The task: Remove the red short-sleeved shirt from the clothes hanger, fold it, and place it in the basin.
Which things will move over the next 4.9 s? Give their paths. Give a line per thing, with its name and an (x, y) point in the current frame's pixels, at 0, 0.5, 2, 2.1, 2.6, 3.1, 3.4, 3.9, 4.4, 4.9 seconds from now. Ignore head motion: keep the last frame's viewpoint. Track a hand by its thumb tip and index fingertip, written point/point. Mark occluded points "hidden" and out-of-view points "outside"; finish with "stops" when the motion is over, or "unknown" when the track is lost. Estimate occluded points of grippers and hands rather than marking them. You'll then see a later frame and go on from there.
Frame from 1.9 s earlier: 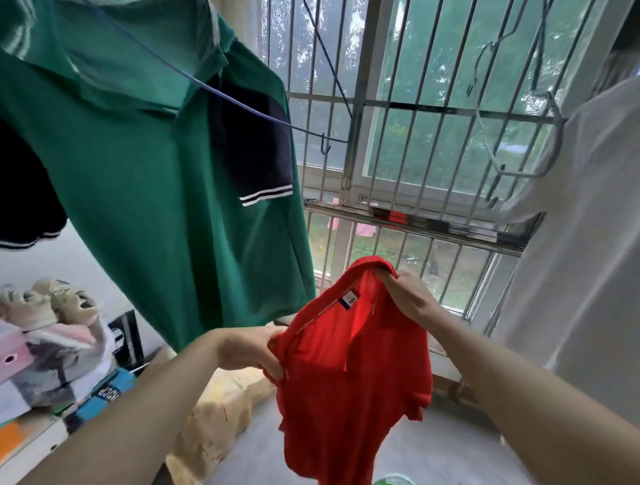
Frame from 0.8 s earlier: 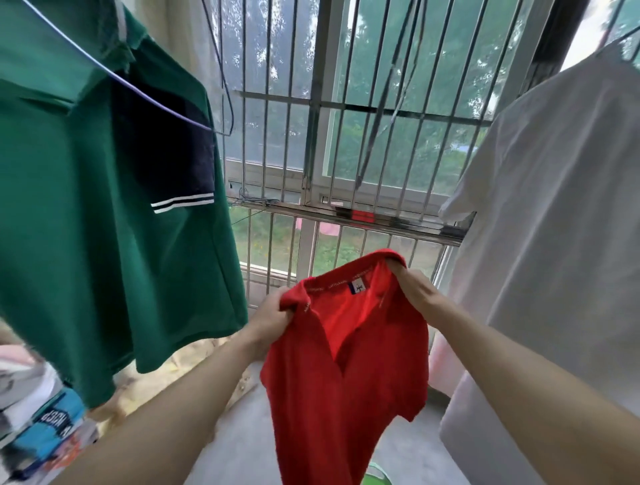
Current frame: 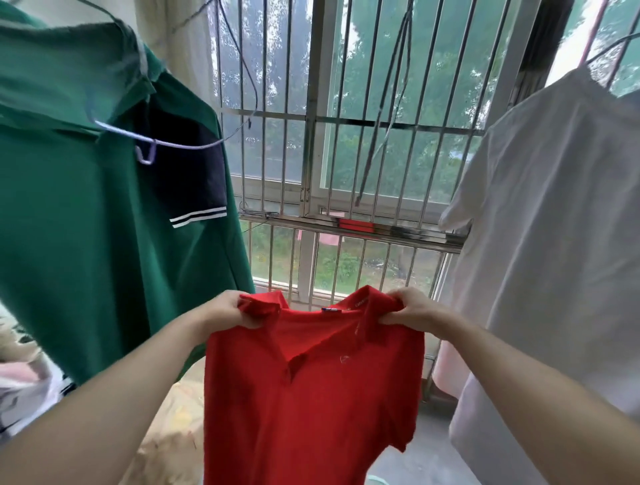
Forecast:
red short-sleeved polo shirt: (308, 395) (296, 379) (317, 371) (318, 365) (316, 359) (315, 368) (302, 365) (298, 367) (294, 369) (300, 363)
left hand: (265, 330)/(271, 313) (270, 301)/(272, 307) (272, 287)/(271, 292) (271, 287)/(276, 286) (271, 277)/(272, 280) (242, 272)/(249, 280) (232, 274)/(242, 275) (244, 304)/(256, 284) (249, 300)/(256, 292) (261, 279)/(258, 286)
right hand: (378, 321)/(374, 314) (372, 286)/(367, 293) (389, 275)/(388, 284) (389, 272)/(383, 277) (391, 260)/(386, 268) (383, 277)/(378, 279) (370, 276)/(366, 277) (356, 295)/(357, 282) (354, 290)/(361, 288) (343, 282)/(348, 287)

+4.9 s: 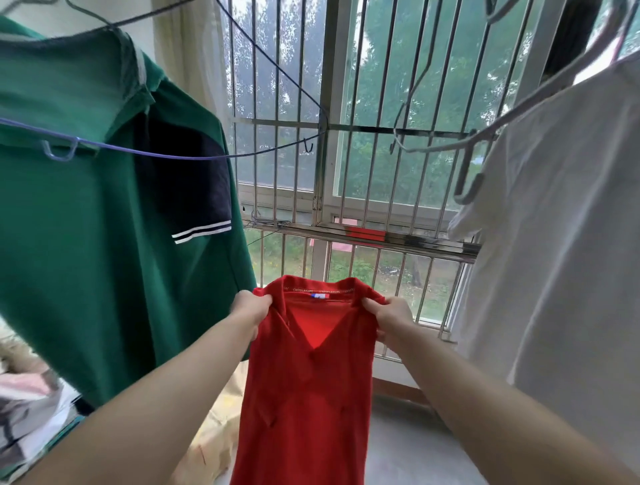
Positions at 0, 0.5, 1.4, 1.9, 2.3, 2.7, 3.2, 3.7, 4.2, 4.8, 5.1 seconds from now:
red short-sleeved polo shirt: (310, 388) (311, 378) (299, 384) (278, 388) (283, 370) (300, 365) (313, 378) (320, 378) (315, 398) (289, 443) (289, 433)
left hand: (270, 296)/(267, 303) (313, 278)/(315, 282) (294, 292)/(307, 272) (281, 298)/(268, 280) (264, 389)/(256, 367) (292, 420)/(278, 390) (298, 428)/(296, 401) (301, 426)/(303, 405) (290, 400)/(306, 391) (293, 381)/(302, 386) (277, 366)/(281, 371)
right hand: (357, 300)/(362, 306) (310, 285)/(317, 281) (306, 302)/(307, 290) (291, 290)/(294, 280) (296, 276)/(295, 271) (308, 262)/(305, 260) (332, 271)/(324, 269) (348, 271)/(340, 270) (371, 305)/(374, 330) (305, 371)/(307, 402) (320, 405)/(308, 351)

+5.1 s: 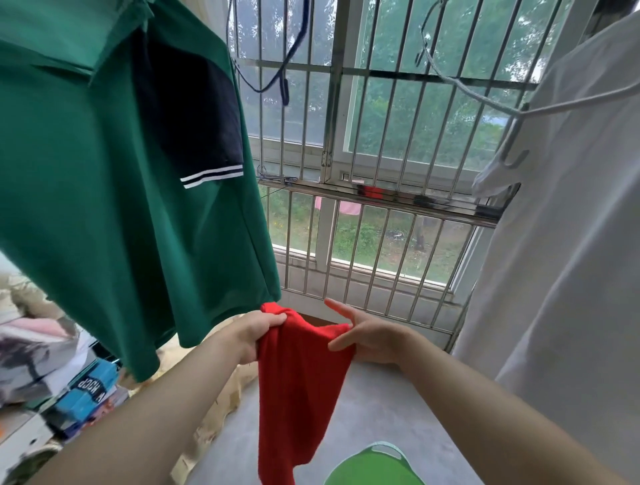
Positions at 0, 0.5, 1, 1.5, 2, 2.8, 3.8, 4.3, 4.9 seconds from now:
red short-sleeved polo shirt: (300, 380) (306, 400) (334, 410) (330, 411) (325, 402) (324, 413) (322, 392) (312, 374) (311, 384)
left hand: (289, 318)/(292, 323) (298, 326)/(286, 323) (300, 355)/(315, 338) (300, 352)/(306, 332) (313, 334)/(317, 337) (299, 343)/(307, 352) (347, 311)/(334, 320) (329, 287)/(334, 292) (274, 282)/(276, 294)
right hand: (332, 356)/(319, 305) (354, 322)/(337, 315) (368, 370)/(349, 355) (374, 343)/(362, 332) (372, 339)/(369, 338) (371, 342)/(375, 351) (369, 288)/(359, 301) (330, 379)/(323, 343) (331, 363)/(324, 357)

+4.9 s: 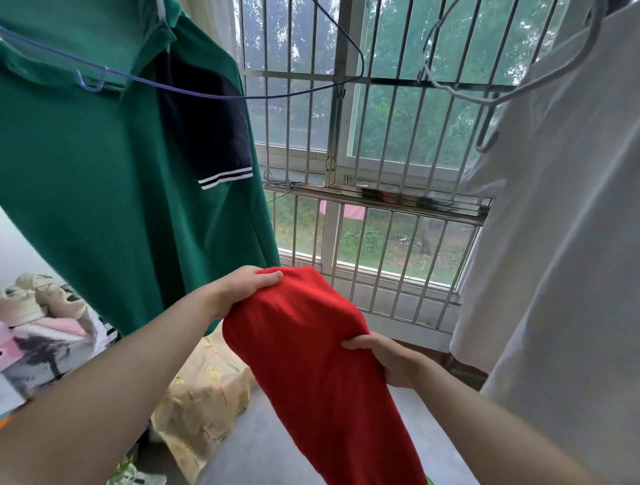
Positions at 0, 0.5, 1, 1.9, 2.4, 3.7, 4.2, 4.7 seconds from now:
red short-sleeved polo shirt: (320, 370) (345, 386) (337, 379) (321, 405) (326, 408) (346, 397) (362, 414) (329, 374)
left hand: (284, 276)/(286, 288) (261, 298)/(267, 318) (284, 320)/(311, 347) (304, 344)/(294, 337) (299, 356)/(310, 344) (332, 323)/(335, 350) (327, 350)/(327, 348) (322, 314)/(339, 302)
right hand: (338, 351)/(332, 345) (349, 306)/(341, 319) (353, 291)/(345, 305) (357, 353)/(372, 323) (373, 367)/(346, 334) (362, 349)/(334, 307) (365, 378)/(308, 355) (366, 327)/(376, 282)

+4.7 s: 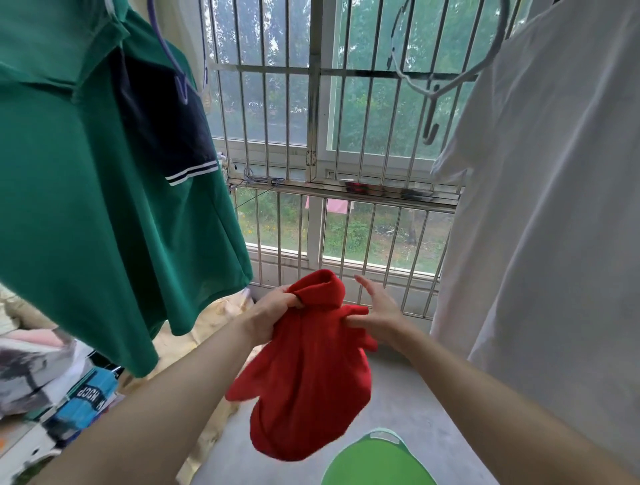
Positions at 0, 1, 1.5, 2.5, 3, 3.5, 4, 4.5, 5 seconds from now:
red short-sleeved polo shirt: (308, 370) (345, 369) (324, 357) (339, 363) (348, 382) (318, 375) (302, 341) (291, 349) (291, 377)
left hand: (300, 310)/(316, 297) (314, 300)/(322, 293) (288, 278)/(298, 278) (274, 302)/(284, 287) (329, 306)/(338, 300) (334, 295)/(344, 293) (302, 247)/(317, 237) (251, 256)/(263, 254) (248, 303)/(259, 298)
right hand: (344, 321)/(353, 275) (331, 321)/(333, 306) (355, 306)/(355, 291) (344, 305)/(342, 292) (353, 312)/(350, 301) (346, 362)/(341, 330) (327, 398)/(319, 363) (333, 365)/(327, 378) (337, 377)/(332, 391)

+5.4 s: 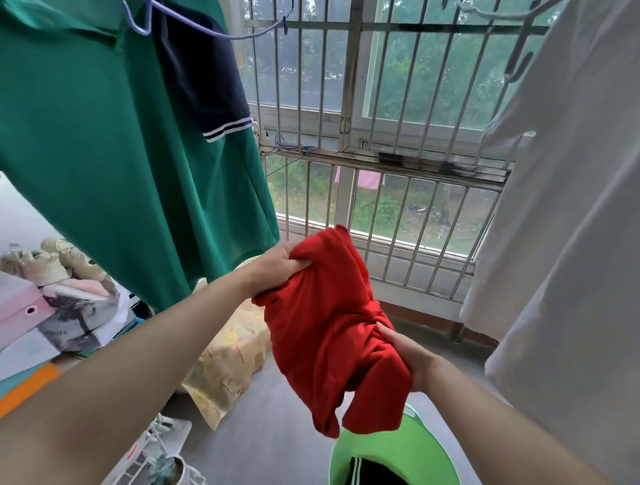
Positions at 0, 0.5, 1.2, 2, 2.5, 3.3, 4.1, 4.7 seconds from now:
red short-sleeved polo shirt: (330, 330) (372, 323) (372, 325) (362, 313) (378, 308) (380, 319) (337, 319) (328, 314)
left hand: (313, 260)/(323, 256) (351, 328)/(384, 320) (350, 328)/(338, 336) (284, 280)/(283, 294) (313, 303)/(312, 286) (351, 315)/(362, 274) (335, 291)/(349, 274) (327, 291)/(336, 269)
right hand: (372, 324)/(352, 347) (382, 281)/(351, 301) (373, 306)/(365, 283) (381, 287)/(375, 283) (398, 284)/(391, 278) (396, 289)/(386, 281) (394, 315)/(377, 323) (387, 296)/(382, 297)

